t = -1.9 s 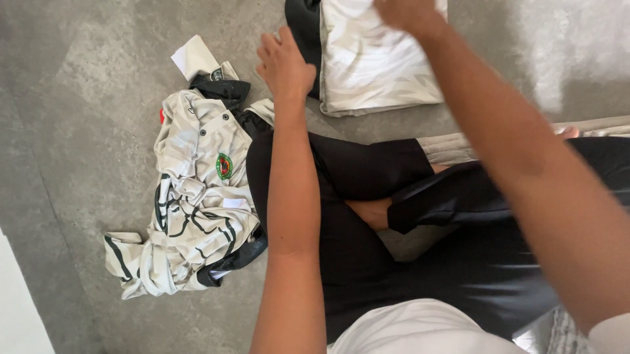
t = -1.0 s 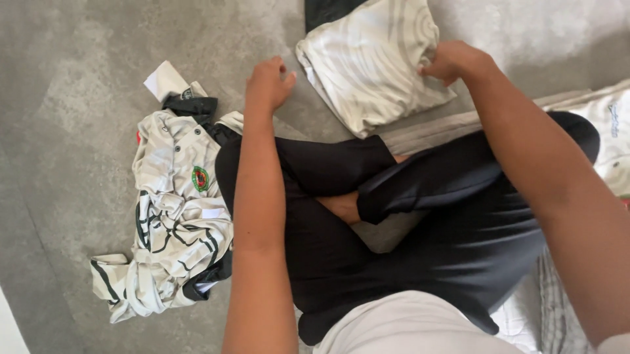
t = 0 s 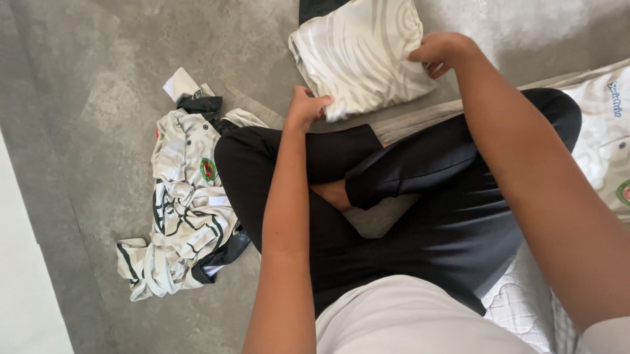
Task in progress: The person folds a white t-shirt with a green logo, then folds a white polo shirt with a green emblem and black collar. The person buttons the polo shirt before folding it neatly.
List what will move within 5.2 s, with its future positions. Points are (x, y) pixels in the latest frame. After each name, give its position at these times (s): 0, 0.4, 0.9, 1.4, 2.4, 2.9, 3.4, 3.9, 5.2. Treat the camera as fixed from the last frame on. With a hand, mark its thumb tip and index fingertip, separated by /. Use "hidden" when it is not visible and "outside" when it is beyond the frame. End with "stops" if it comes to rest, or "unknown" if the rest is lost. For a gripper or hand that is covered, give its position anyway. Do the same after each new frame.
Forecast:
white polo shirt with black collar and green emblem: (360, 53) (360, 53) (362, 56) (358, 49) (356, 46) (360, 40) (365, 33) (360, 38) (358, 41)
left hand: (329, 97)/(309, 91) (315, 90)/(298, 81) (316, 77)/(298, 78) (348, 51)/(332, 27) (334, 32)/(316, 10) (358, 39)/(351, 11) (386, 86)/(375, 28) (378, 82)/(362, 30) (344, 100)/(343, 91)
right hand: (404, 58)/(414, 58) (413, 60)/(415, 61) (400, 35)/outside (360, 34)/(363, 3) (369, 11)/outside (356, 22)/outside (364, 13)/outside unknown

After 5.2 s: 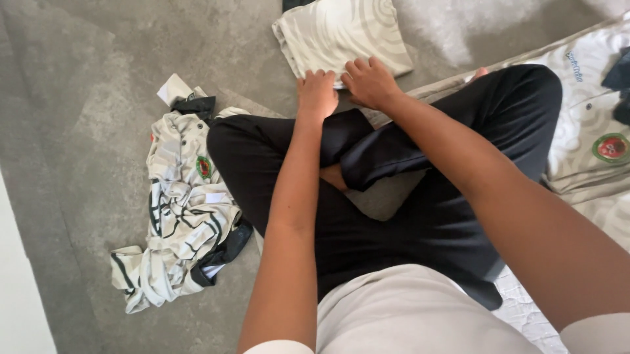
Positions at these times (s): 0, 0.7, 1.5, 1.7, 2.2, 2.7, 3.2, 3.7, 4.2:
white polo shirt with black collar and green emblem: (343, 33) (344, 34) (351, 38) (351, 34) (355, 34) (334, 17) (341, 28) (344, 34) (340, 34)
left hand: (334, 88)/(333, 81) (307, 53)/(304, 74) (306, 48)/(303, 47) (313, 44)/(308, 48) (295, 18)/(299, 40) (291, 27)/(306, 42) (271, 27)/(279, 41) (303, 43)/(298, 53) (313, 35)/(312, 39)
right hand: (352, 97)/(349, 75) (357, 72)/(360, 72) (321, 68)/(328, 42) (313, 84)/(322, 40) (336, 42)/(335, 40) (347, 21)/(348, 14) (380, 3)/(381, 3) (378, 19)/(394, 15) (369, 18)/(374, 12)

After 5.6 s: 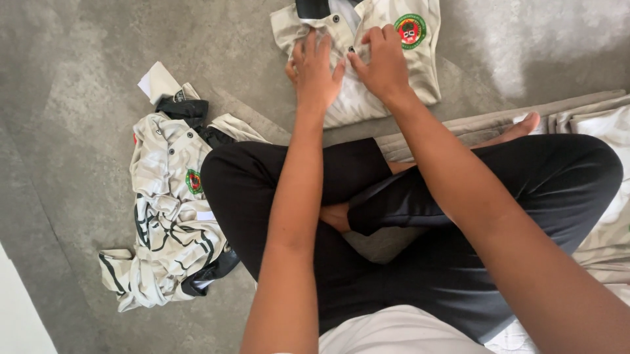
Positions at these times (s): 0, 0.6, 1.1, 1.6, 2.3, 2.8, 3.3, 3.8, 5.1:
left hand: (341, 62)/(330, 36) (349, 56)/(346, 51) (350, 48)/(347, 46) (353, 47)/(353, 41) (355, 49)/(356, 45) (355, 49)/(353, 46) (356, 48)/(355, 44) (354, 50)/(353, 37) (344, 39)/(344, 17)
right hand: (349, 57)/(361, 45) (365, 48)/(363, 50) (361, 43)/(359, 45) (362, 42)/(372, 22) (359, 40)/(368, 32) (364, 39)/(376, 25) (365, 44)/(373, 28) (359, 42)/(370, 30) (358, 38)/(365, 36)

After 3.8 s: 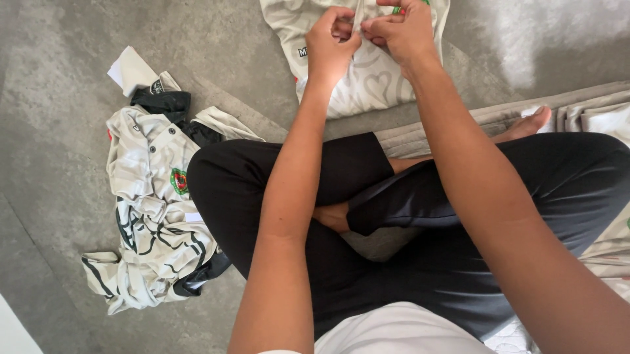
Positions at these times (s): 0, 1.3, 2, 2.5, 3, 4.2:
left hand: (356, 32)/(356, 17) (345, 20)/outside (349, 8)/outside (349, 7)/outside (346, 1)/outside (351, 1)/outside
right hand: (363, 24)/(376, 9) (361, 19)/(370, 16) outside outside outside (357, 5)/(365, 0)

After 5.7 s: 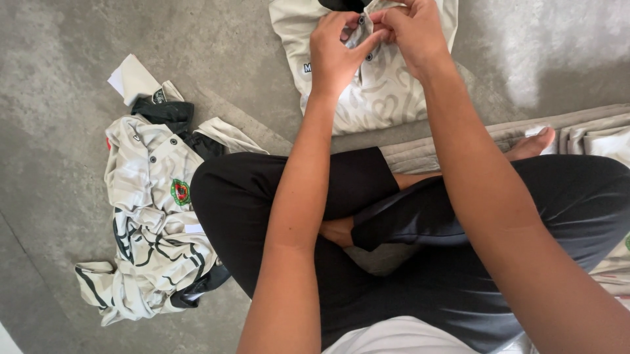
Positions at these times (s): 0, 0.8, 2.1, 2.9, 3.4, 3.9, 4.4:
left hand: (380, 32)/(363, 20) (361, 30)/(364, 23) (363, 31)/(361, 36) (346, 11)/outside (299, 40)/(279, 40) (321, 97)/(306, 111) (317, 123)/(315, 130)
right hand: (383, 19)/(372, 10) (372, 20)/(375, 22) (372, 25)/(370, 23) unknown

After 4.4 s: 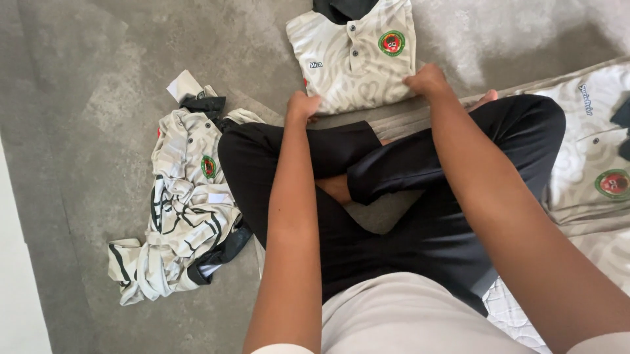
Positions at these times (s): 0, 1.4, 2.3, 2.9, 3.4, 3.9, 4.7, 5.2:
white polo shirt with black collar and green emblem: (354, 51) (366, 47) (371, 38) stops
left hand: (316, 100)/(314, 108) (375, 7)/outside (390, 8)/(398, 10) outside outside outside (337, 3)/outside outside
right hand: (401, 79)/(415, 83) (384, 24)/(388, 31) outside outside outside outside outside outside

